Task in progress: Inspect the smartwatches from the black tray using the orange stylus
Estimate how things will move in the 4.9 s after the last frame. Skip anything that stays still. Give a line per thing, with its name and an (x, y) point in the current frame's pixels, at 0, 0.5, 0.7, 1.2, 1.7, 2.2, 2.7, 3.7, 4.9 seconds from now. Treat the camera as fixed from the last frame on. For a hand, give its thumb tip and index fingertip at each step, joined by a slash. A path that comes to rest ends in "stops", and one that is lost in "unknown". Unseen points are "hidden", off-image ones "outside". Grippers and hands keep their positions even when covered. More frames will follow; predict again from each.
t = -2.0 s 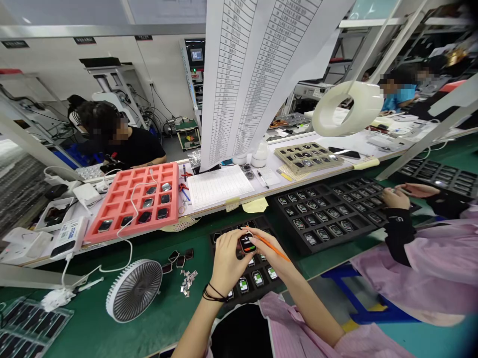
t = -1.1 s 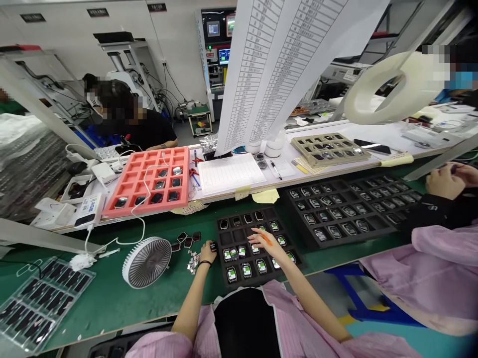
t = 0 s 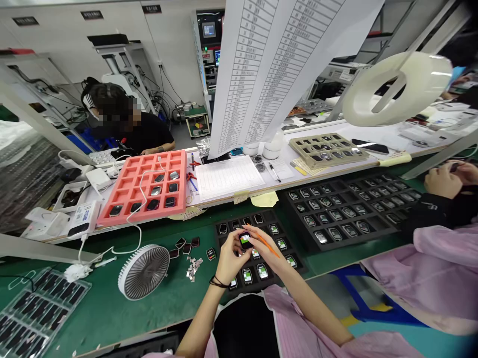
orange stylus: (263, 242) (270, 241) (271, 242) (274, 243) (279, 249) (281, 252) (281, 251) (292, 247) (283, 227)
purple smartwatch: (245, 241) (251, 239) (251, 242) (246, 241) (241, 243) (240, 245) (240, 245) (250, 241) (225, 237)
left hand: (250, 249)/(245, 232) (253, 248)/(247, 226) (251, 248)/(247, 226) (251, 244)/(242, 228) (246, 243)/(242, 233) (247, 242)/(243, 233) (248, 242)/(242, 232) (256, 251)/(246, 229) (225, 240)/(225, 236)
right hand: (249, 239)/(243, 228) (254, 236)/(249, 222) (252, 238)/(248, 223) (256, 233)/(251, 224) (274, 232)/(259, 242) (277, 235)/(260, 254) (275, 233)/(259, 252) (287, 229)/(270, 244) (280, 221)/(282, 229)

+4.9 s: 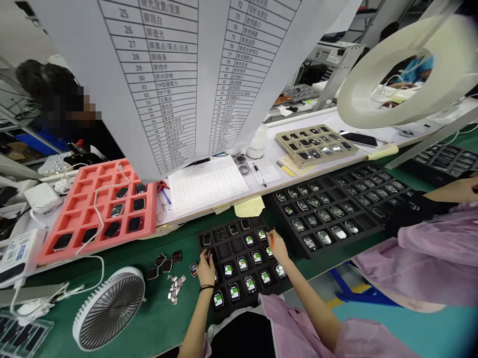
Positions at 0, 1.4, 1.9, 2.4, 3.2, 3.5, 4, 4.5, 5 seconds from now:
orange stylus: (270, 238) (263, 231) (267, 236) (259, 258) (264, 300) (281, 274) (320, 241) (311, 231) (300, 228)
purple smartwatch: (249, 240) (250, 238) (238, 245) (220, 283) (208, 323) (233, 297) (277, 258) (282, 295) (257, 251)
pale gold smartwatch: (261, 235) (260, 234) (255, 235) (243, 261) (240, 299) (257, 278) (292, 246) (288, 236) (281, 234)
left hand: (209, 256)/(209, 250) (255, 239)/(251, 233) (246, 249)/(239, 239) (222, 267)/(226, 257) (220, 304)/(219, 278) (234, 279)/(232, 257) (267, 247)/(260, 226) (262, 300)/(248, 241) (254, 247)/(242, 227)
right hand: (267, 232)/(269, 239) (256, 228)/(257, 228) (255, 236)/(255, 229) (245, 257)/(241, 251) (246, 306)/(239, 284) (265, 277)/(254, 263) (303, 238)/(286, 231) (294, 230)/(282, 223) (288, 230)/(276, 223)

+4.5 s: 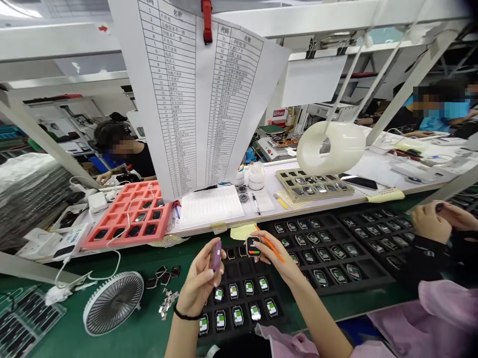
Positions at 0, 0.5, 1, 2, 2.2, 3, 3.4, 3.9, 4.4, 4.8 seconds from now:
purple smartwatch: (216, 256) (224, 249) (231, 247) (235, 258) (235, 260) (239, 256) (238, 258) (239, 254) (240, 258) (239, 258)
left hand: (212, 268)/(218, 240) (227, 250)/(224, 237) (233, 247)/(231, 236) (232, 252)/(235, 245) (231, 253)/(236, 248) (238, 253)/(239, 243) (235, 250)/(240, 247) (243, 256)/(239, 242) (244, 256)/(243, 248) (246, 258)/(242, 249)
right hand: (256, 241)/(252, 237) (256, 243)/(251, 238) (261, 245)/(256, 238) (257, 251)/(254, 247) (257, 248)/(254, 248) (257, 251)/(255, 245) (258, 247)/(255, 247) (255, 255)/(255, 243) (255, 251)/(255, 246) (255, 253)/(255, 247)

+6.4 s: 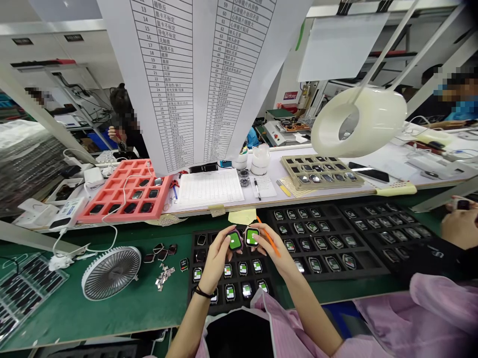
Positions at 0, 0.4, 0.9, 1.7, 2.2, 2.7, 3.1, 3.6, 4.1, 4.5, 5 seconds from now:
orange stylus: (268, 236) (268, 238) (268, 237) (262, 245) (270, 250) (269, 251) (269, 250) (273, 248) (292, 259) stops
purple smartwatch: (235, 240) (235, 238) (233, 238) (242, 250) (246, 255) (244, 254) (245, 252) (241, 251) stops
pale gold smartwatch: (252, 237) (254, 237) (252, 235) (248, 243) (253, 251) (251, 249) (252, 248) (249, 249) (247, 245) stops
left hand: (231, 235)/(236, 227) (239, 240)/(236, 227) (234, 235)/(234, 225) (245, 254)/(251, 238) (250, 259)/(255, 241) (252, 258)/(255, 240) (253, 258)/(255, 239) (253, 258)/(249, 238) (247, 253)/(244, 234) stops
right hand: (254, 233)/(251, 229) (248, 245)/(252, 231) (252, 242)/(251, 227) (247, 249)/(242, 231) (254, 258)/(244, 243) (250, 257)/(244, 240) (252, 254)/(245, 238) (258, 239)/(245, 232) (289, 244)/(265, 258) stops

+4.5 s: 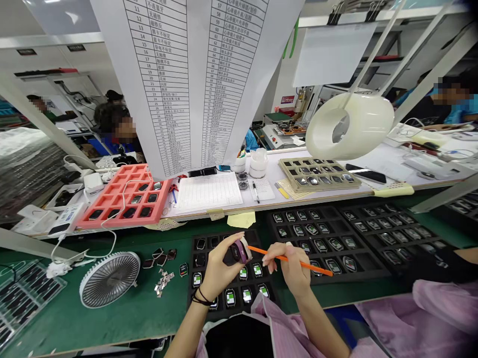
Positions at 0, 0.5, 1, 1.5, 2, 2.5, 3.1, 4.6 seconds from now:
orange stylus: (290, 261) (289, 262) (283, 263) (286, 262) (286, 264) (255, 244) (255, 235) (247, 245)
purple smartwatch: (238, 252) (238, 252) (237, 253) (238, 253) (238, 254) (236, 248) (214, 253) (201, 262)
pale gold smartwatch: (246, 249) (245, 248) (244, 248) (246, 247) (246, 248) (243, 246) (251, 236) (239, 241)
left hand: (245, 257)/(243, 237) (246, 258)/(242, 237) (245, 257)/(243, 237) (246, 258)/(243, 237) (247, 259)/(242, 238) (245, 254)/(243, 237) (213, 264)/(219, 252) (195, 287)/(197, 279)
right hand: (286, 245)/(263, 262) (283, 245)/(261, 262) (274, 247)/(251, 264) (283, 245)/(262, 266) (278, 248)/(258, 266) (242, 241)/(252, 247) (249, 230)/(249, 229) (246, 252)/(244, 250)

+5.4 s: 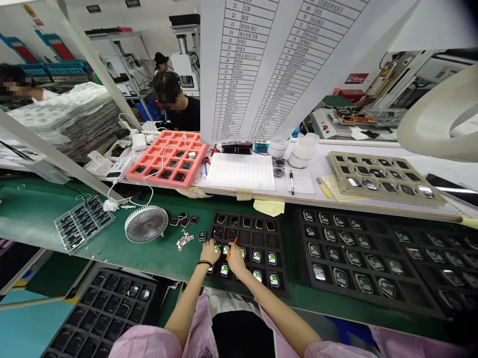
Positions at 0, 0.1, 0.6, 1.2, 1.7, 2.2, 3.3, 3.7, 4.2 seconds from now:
orange stylus: (233, 246) (234, 246) (232, 246) (238, 241) (257, 224) (262, 220) (271, 225) stops
silver-edged smartwatch: (217, 249) (216, 249) (216, 249) (218, 242) (227, 223) (229, 216) (234, 222) stops
purple smartwatch: (226, 250) (226, 250) (227, 250) (231, 242) (244, 226) (246, 222) (253, 223) stops
left hand: (219, 248)/(216, 244) (219, 249)/(216, 244) (220, 252)/(219, 244) (223, 244)/(220, 234) (232, 221)/(231, 213) (232, 215)/(232, 205) (231, 215)/(234, 207) (240, 221)/(235, 208) (235, 218)/(235, 207)
right hand: (224, 250)/(226, 245) (224, 249)/(226, 244) (222, 248)/(224, 245) (232, 233)/(229, 236) (242, 222)/(241, 220) (247, 216)/(245, 213) (256, 222)/(252, 214) stops

